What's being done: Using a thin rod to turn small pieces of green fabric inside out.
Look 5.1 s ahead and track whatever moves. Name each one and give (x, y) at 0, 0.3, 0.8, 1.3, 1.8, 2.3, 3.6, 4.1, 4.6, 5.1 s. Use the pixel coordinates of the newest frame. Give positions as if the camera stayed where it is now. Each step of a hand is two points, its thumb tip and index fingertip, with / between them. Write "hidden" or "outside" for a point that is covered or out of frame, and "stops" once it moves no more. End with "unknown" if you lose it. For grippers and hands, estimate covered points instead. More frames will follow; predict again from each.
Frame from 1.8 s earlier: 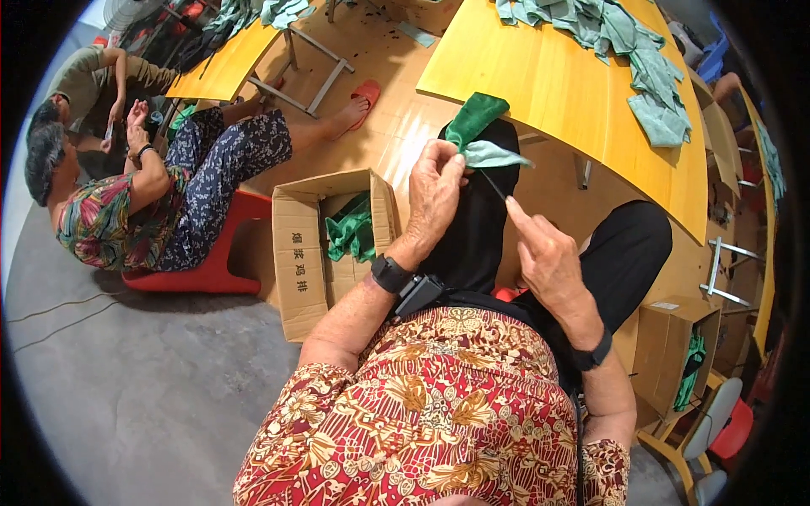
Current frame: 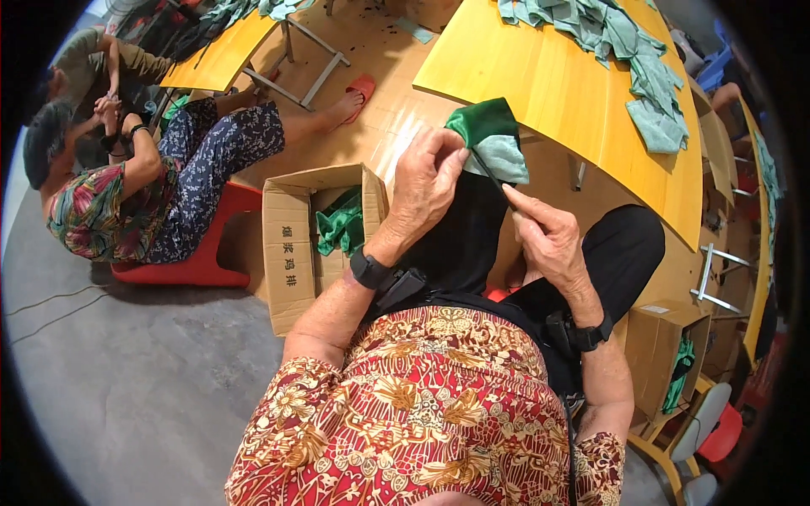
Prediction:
green fabric piece: (489, 139) (482, 138) (462, 148) (487, 182) (450, 193) (486, 171) (469, 192) (468, 190) (466, 197) (473, 228)
thin black rod: (491, 175) (513, 199) (510, 222) (505, 213) (501, 204) (560, 200) (505, 214) (502, 213) (506, 218) (511, 243)
left hand: (459, 150)/(455, 145) (469, 146)/(461, 128) (470, 157)/(451, 105) (463, 167)/(471, 138) (436, 127)/(465, 139) (458, 147)/(465, 136) (453, 168)/(451, 147) (455, 169)/(453, 150) (460, 172)/(460, 164) (475, 216)/(477, 195)
right hand: (521, 219)/(507, 189) (530, 230)/(513, 199) (532, 252)/(510, 217) (544, 268)/(530, 226) (539, 267)/(527, 230) (572, 257)/(568, 223) (539, 254)/(524, 224) (533, 246)/(517, 219) (539, 250)/(525, 224) (546, 275)/(529, 248)

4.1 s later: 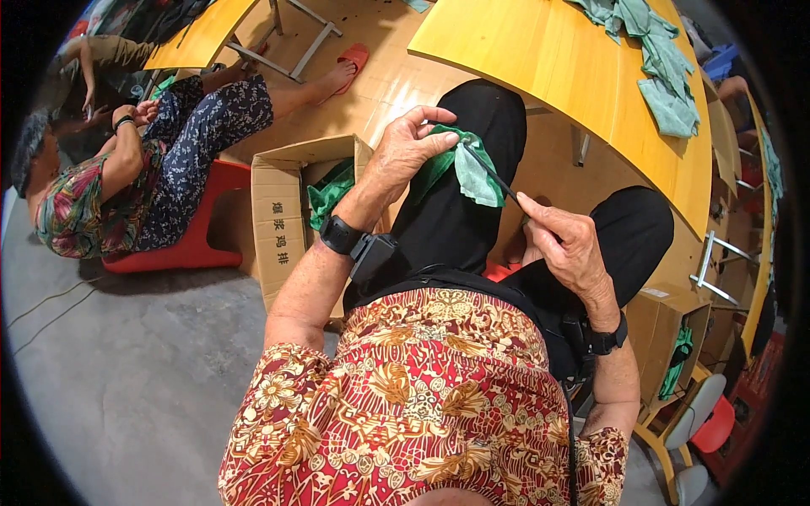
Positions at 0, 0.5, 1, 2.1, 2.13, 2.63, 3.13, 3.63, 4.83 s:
green fabric piece: (468, 162) (466, 170) (474, 204) (473, 186) (473, 186) (461, 186) (465, 173) (457, 176) (458, 178)
thin black rod: (506, 188) (511, 195) (515, 221) (543, 159) (541, 161) (534, 151) (505, 173) (499, 187) (500, 190)
left hand: (455, 139)/(452, 118) (460, 143)/(461, 134) (476, 191)/(479, 168) (474, 173)/(476, 117) (474, 183)/(469, 114) (449, 159)/(460, 151) (450, 157)/(455, 155) (445, 147)/(452, 156) (448, 150)/(453, 142)
right hand: (539, 226)/(522, 195) (546, 231)/(531, 201) (552, 257)/(535, 228) (526, 195)/(515, 196) (523, 193)/(512, 195) (502, 179)/(498, 181) (527, 215)/(519, 182) (531, 224)/(523, 195) (523, 213)/(514, 192)

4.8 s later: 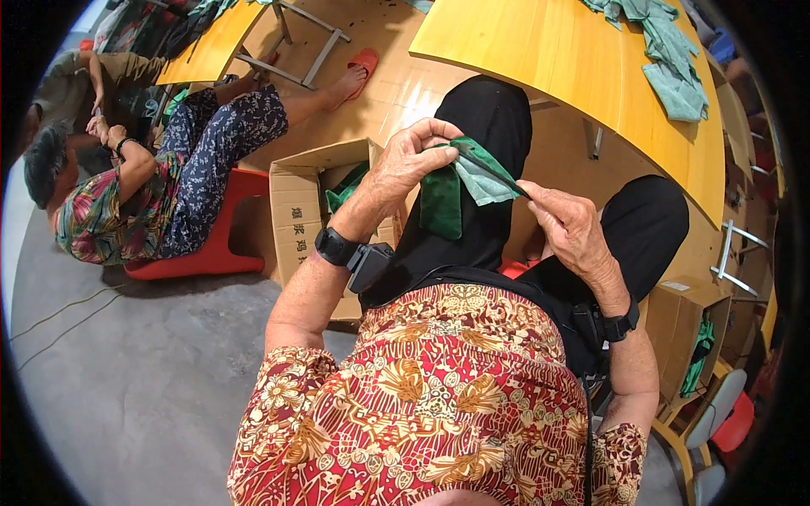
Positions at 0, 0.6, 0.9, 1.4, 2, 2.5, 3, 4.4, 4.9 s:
green fabric piece: (468, 175) (473, 168) (522, 132) (478, 145) (477, 167) (464, 160) (470, 149) (490, 144) (491, 144)
thin black rod: (511, 185) (533, 177) (583, 106) (513, 148) (506, 206) (484, 188) (484, 185) (497, 183) (497, 178)
left hand: (456, 147)/(462, 140) (458, 159)/(457, 141) (487, 160)/(496, 150) (460, 163)/(460, 147) (469, 176)/(460, 162) (448, 165)/(440, 162) (449, 160)/(444, 154) (457, 149)/(451, 144) (459, 157)/(455, 153)
right hand: (535, 206)/(525, 186) (552, 199)/(545, 175) (575, 150)/(560, 130) (546, 191)/(539, 167) (539, 241)/(532, 211) (526, 236)/(512, 202) (518, 230)/(507, 201) (534, 229)/(523, 195) (529, 221)/(518, 193)

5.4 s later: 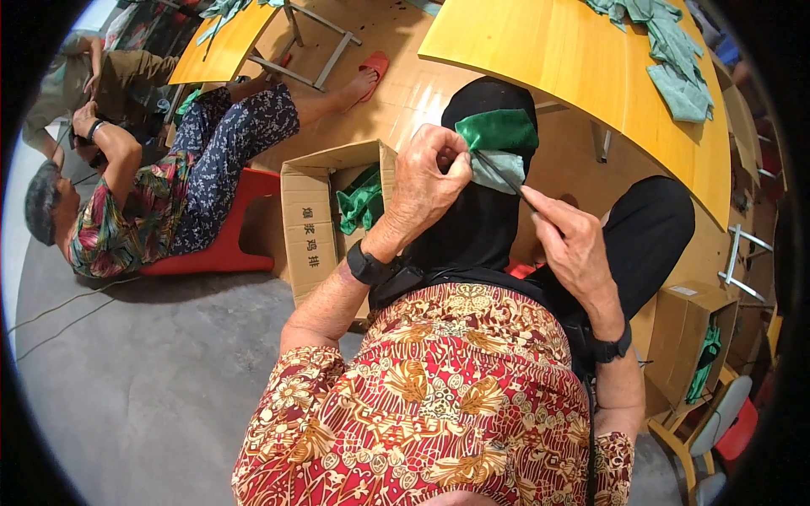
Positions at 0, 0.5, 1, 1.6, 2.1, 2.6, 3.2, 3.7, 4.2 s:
green fabric piece: (496, 147) (495, 153) (492, 154) (496, 145) (477, 176) (498, 185) (505, 192) (492, 211) (495, 182)
thin black rod: (504, 177) (503, 186) (502, 185) (504, 181) (515, 193) (561, 194) (541, 204) (533, 214) (539, 198)
left hand: (463, 156)/(458, 152) (459, 157)/(455, 156) (458, 156)/(459, 157) (468, 161)/(465, 158) (469, 222)/(485, 110) (479, 158)/(482, 149) (484, 165)/(494, 158) (498, 189)/(499, 147) (482, 173)/(489, 161)
right hand: (541, 218)/(529, 191) (541, 230)/(529, 202) (535, 222)/(523, 202) (535, 209)/(522, 187) (542, 221)/(518, 201) (598, 241)/(583, 217) (585, 243)/(573, 217) (578, 250)/(563, 226) (570, 237)/(557, 208)

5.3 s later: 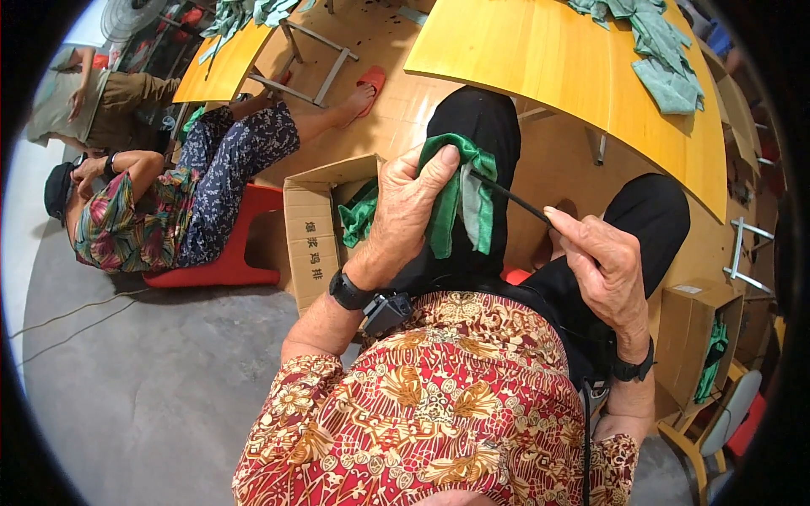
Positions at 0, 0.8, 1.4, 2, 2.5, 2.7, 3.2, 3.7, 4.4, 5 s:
green fabric piece: (466, 187) (493, 181) (487, 206) (485, 245) (493, 194) (502, 204) (516, 178) (482, 240) (490, 202) (509, 160)
thin black rod: (516, 199) (546, 207) (535, 213) (530, 245) (548, 226) hidden hidden hidden (532, 235) (555, 196)
left hand: (451, 149)/(467, 155) (485, 178)/(494, 172) (499, 205)/(503, 199) (500, 255)/(494, 237) (487, 192)/(488, 188) (500, 212)/(485, 211) (497, 194)/(505, 174) (472, 199)/(469, 201) (505, 215)/(506, 193) (493, 179)/(497, 174)
right hand: (571, 243)/(556, 210) (572, 233)/(554, 202) (563, 239)/(545, 210) (560, 265)/(536, 240) (564, 247)/(551, 220) (580, 250)/(565, 221) (567, 241)/(559, 219) (561, 265)/(544, 244) (537, 252)/(528, 234) (565, 225)/(554, 199)

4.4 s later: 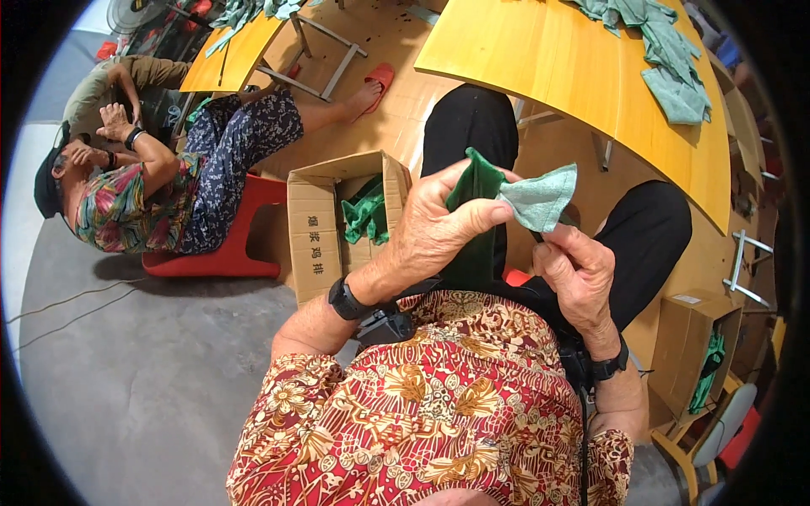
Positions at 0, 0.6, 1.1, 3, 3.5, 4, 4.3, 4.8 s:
green fabric piece: (499, 200) (519, 158) (505, 200) (509, 167) (485, 129) (508, 144) (511, 155) (486, 160)
thin black rod: (537, 235) (561, 197) (542, 216) (542, 208) (545, 164) (545, 109) (553, 109) (511, 122)
left hand: (513, 213)/(514, 192) (502, 177)/(506, 172) (493, 193)/(492, 166) (513, 191)/(502, 192) (463, 153)/(452, 142) (487, 181)/(485, 174) (502, 199)/(491, 173) (465, 170)/(470, 164)
right hand: (541, 252)/(533, 234) (570, 227)/(560, 201) (567, 250)/(561, 218) (551, 233)/(544, 208) (592, 230)/(586, 225) (509, 169)/(516, 171) (515, 163)/(517, 166) (493, 193)/(500, 193)

